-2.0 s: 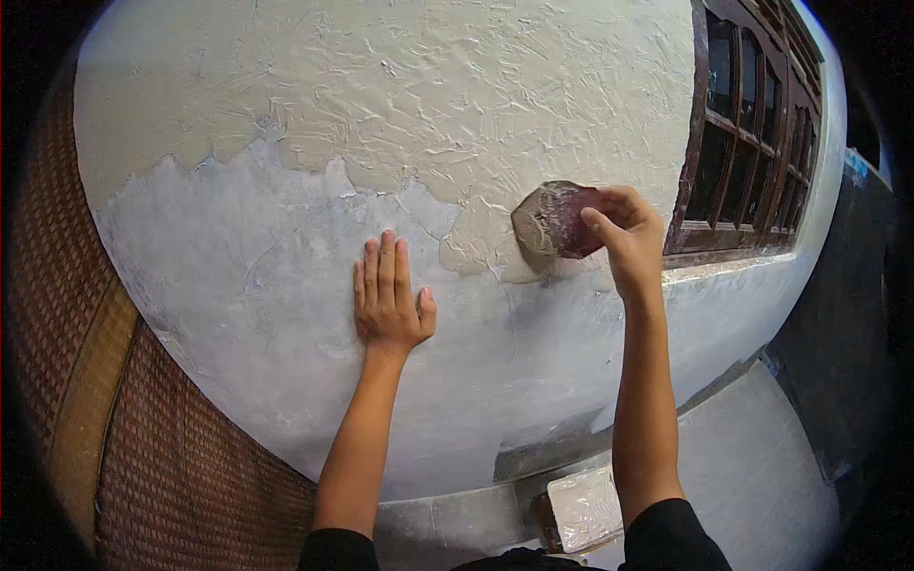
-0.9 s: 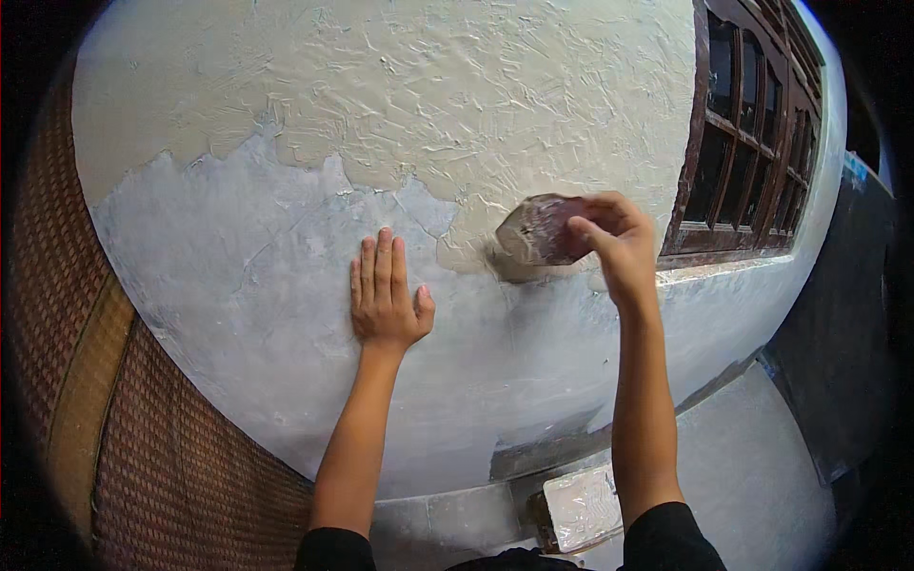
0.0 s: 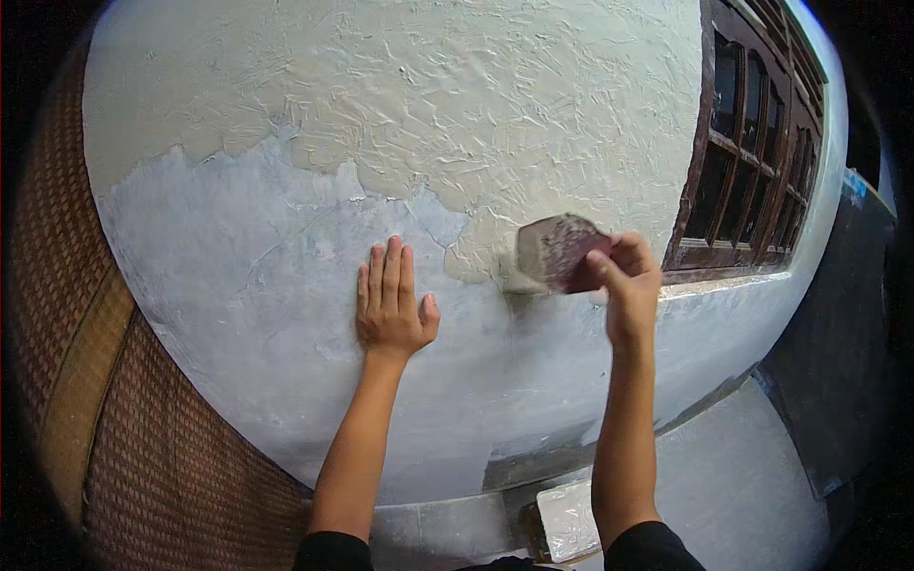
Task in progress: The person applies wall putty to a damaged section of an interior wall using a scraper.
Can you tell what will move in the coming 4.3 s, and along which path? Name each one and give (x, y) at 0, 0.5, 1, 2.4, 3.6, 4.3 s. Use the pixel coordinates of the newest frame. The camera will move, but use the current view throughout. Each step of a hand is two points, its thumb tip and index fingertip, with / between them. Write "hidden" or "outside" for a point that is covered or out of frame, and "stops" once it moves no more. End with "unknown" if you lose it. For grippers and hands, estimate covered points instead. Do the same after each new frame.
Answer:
red plastic putty scraper: (564, 253) (525, 291) (522, 301) (531, 312) (534, 301) (529, 284)
right hand: (587, 255)/(601, 240) (551, 299)/(569, 287) (546, 311)/(562, 304) (550, 319)/(567, 311) (554, 314)/(570, 307) (556, 294)/(573, 284)

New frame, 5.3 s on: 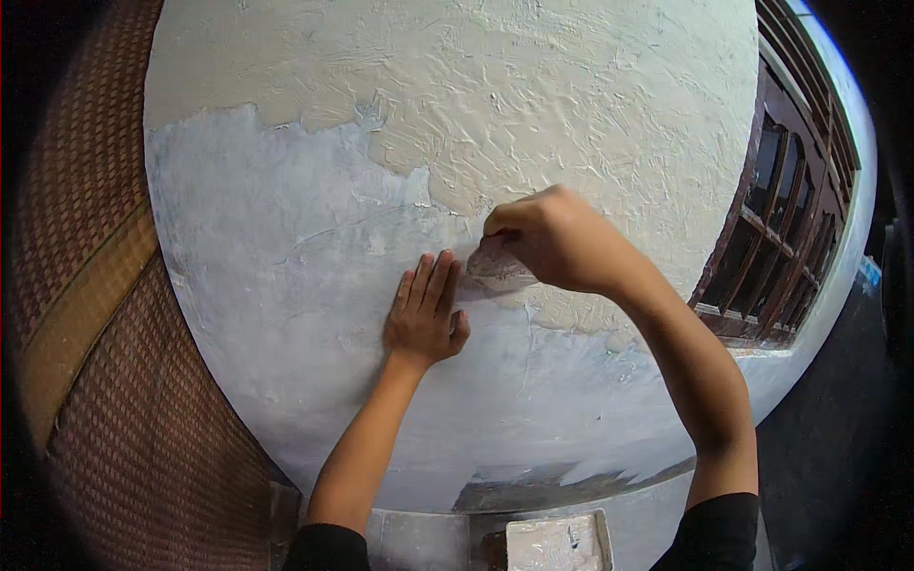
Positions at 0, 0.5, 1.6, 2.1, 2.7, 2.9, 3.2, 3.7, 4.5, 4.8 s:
red plastic putty scraper: (498, 260) (494, 226) (493, 244) (481, 218) (501, 254) (485, 232) (481, 228) (501, 235) (489, 222) (490, 204)
right hand: (510, 237)/(498, 228) (498, 207)/(483, 201) (481, 216)/(469, 209) (476, 207)/(462, 199) (482, 225)/(470, 220) (477, 211)/(464, 205) (477, 204)/(462, 198) (484, 208)/(467, 198) (477, 206)/(467, 193) (484, 187)/(468, 176)

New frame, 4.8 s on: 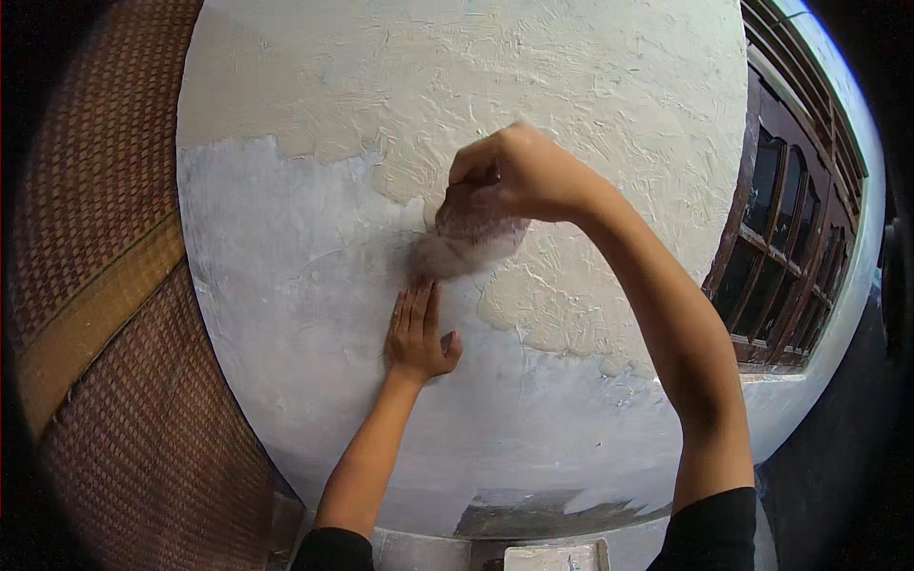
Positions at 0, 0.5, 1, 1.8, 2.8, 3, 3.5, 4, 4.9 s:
red plastic putty scraper: (480, 226) (567, 190) (634, 381) (623, 508) (579, 548) (576, 545) (594, 532) (591, 522) (584, 520)
left hand: (454, 329)/(436, 284) (451, 331)/(435, 285) (534, 413)/(545, 379) (571, 525)/(579, 510) (530, 548)/(534, 533) stops
right hand: (474, 210)/(461, 200) (595, 176)/(580, 152) (656, 374)/(662, 365) (637, 507)/(640, 504) (584, 550)/(584, 554) (578, 548)/(579, 552) (599, 529)/(599, 529) (593, 528)/(593, 526) (590, 526)/(590, 519)

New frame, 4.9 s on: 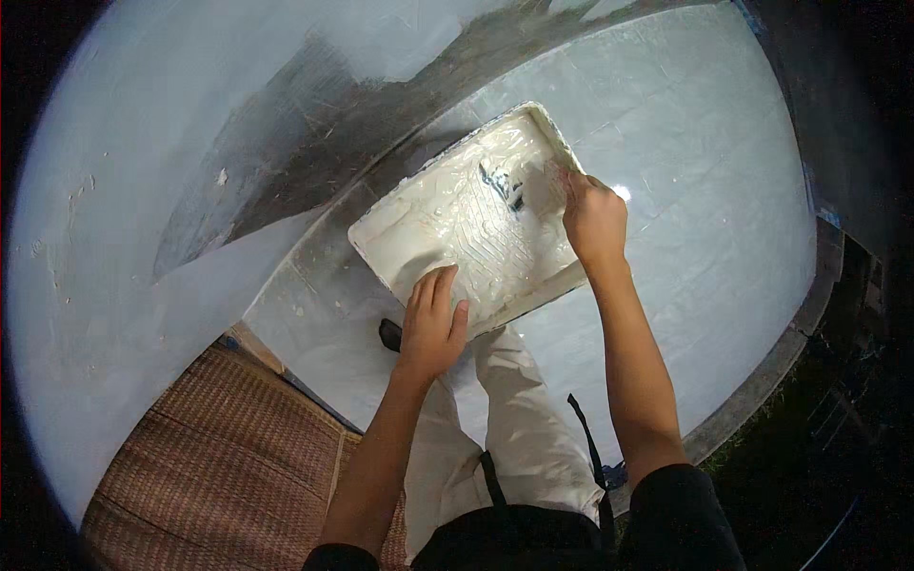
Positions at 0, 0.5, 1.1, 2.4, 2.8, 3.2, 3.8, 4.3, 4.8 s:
red plastic putty scraper: (560, 184) (552, 195) (539, 206) (503, 246) (492, 280) (454, 551) hidden hidden hidden
right hand: (578, 199)/(572, 178) (563, 188)/(562, 178) (562, 202)/(555, 198) (519, 230)/(510, 226) (524, 267)/(505, 251) (512, 570)/(512, 543) unknown

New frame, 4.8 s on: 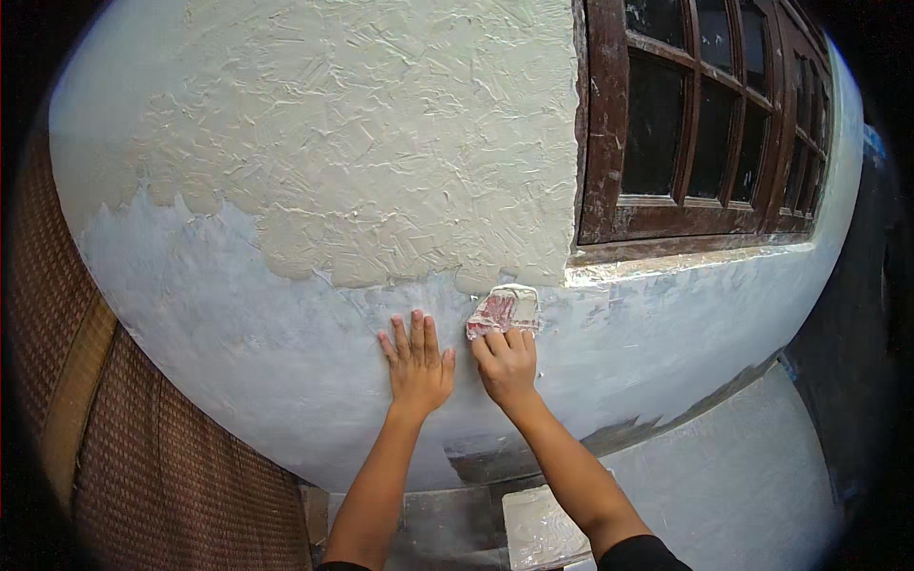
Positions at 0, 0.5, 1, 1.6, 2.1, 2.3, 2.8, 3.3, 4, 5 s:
red plastic putty scraper: (504, 314) (493, 323) (506, 356) (546, 282) (540, 260) (531, 273) (527, 275) (548, 248) (545, 265) (515, 253)
left hand: (449, 353)/(424, 317) (440, 355)/(415, 322) (446, 354)/(422, 320) (481, 355)/(425, 314) unknown
right hand: (478, 350)/(478, 343) (474, 359)/(473, 352) (502, 396)/(504, 390) (580, 277)/(565, 252) (572, 260)/(552, 229) (566, 264)/(545, 236) (560, 259)/(540, 236) (576, 242)/(561, 219) (573, 245)/(546, 223) (539, 240)/(500, 222)

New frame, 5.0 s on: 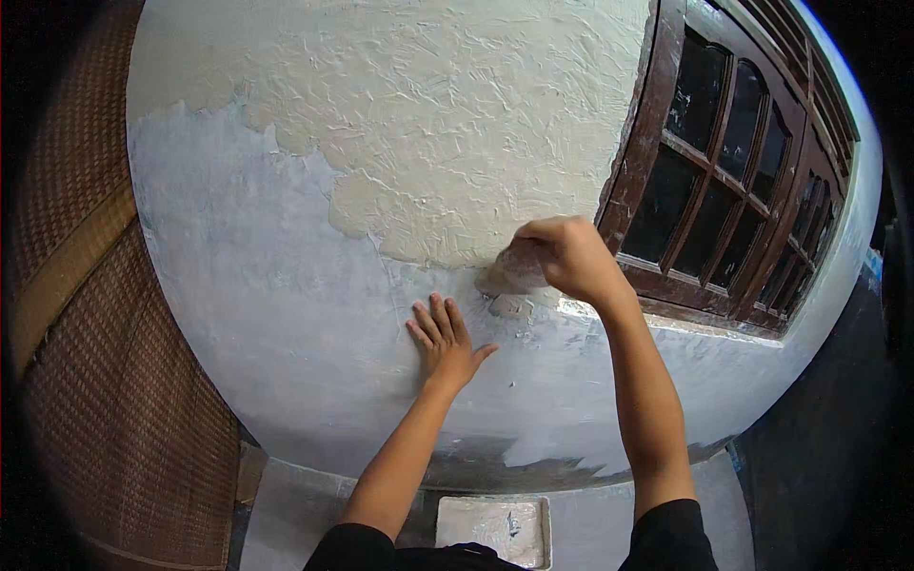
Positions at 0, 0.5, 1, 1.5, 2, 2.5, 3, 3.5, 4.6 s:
red plastic putty scraper: (526, 263) (527, 259) (519, 257) (523, 268) (526, 256) (545, 279) (556, 304) (535, 313) (511, 332)
right hand: (545, 258)/(521, 238) (541, 252)/(521, 235) (534, 251)/(518, 237) (543, 259)/(521, 239) (549, 251)/(526, 231) (571, 275)/(568, 258) (571, 311)/(580, 298) (558, 324)/(569, 310) (522, 348)/(534, 339)

